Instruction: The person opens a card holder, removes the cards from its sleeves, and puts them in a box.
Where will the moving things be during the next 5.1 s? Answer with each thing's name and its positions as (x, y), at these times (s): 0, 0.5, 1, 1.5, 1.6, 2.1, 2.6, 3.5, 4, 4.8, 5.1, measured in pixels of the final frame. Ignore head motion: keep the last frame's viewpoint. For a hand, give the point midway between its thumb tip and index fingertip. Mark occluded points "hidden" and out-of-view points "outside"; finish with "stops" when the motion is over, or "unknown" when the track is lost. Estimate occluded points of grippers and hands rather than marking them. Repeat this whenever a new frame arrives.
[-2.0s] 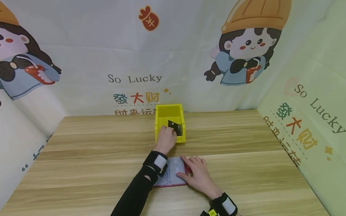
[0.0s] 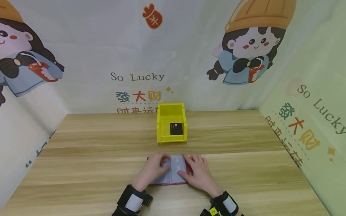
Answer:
left hand: (166, 159) (165, 163) (165, 163) (164, 161) (165, 160) (165, 154) (159, 157) (155, 159) (167, 163) (163, 161) (163, 161)
right hand: (176, 159) (175, 158) (177, 159) (178, 162) (178, 163) (172, 164) (169, 168) (173, 162) stops

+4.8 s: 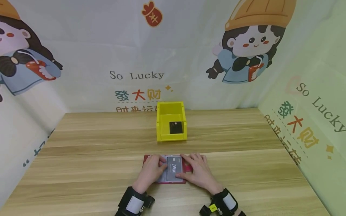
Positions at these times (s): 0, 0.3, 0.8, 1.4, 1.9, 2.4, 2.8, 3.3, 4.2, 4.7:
black VIP card: (175, 169) (175, 169) (174, 169) (173, 169) (168, 169) (164, 169) (162, 169) (162, 169) (159, 164) (167, 154)
left hand: (163, 160) (163, 160) (163, 161) (163, 161) (158, 162) (154, 160) (153, 159) (154, 157) (153, 156) (160, 149)

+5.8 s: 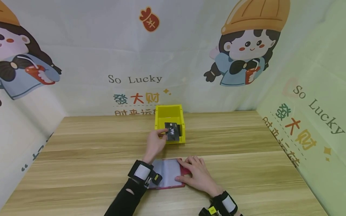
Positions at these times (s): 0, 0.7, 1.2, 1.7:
left hand: (164, 131) (168, 126) (170, 128) (171, 135)

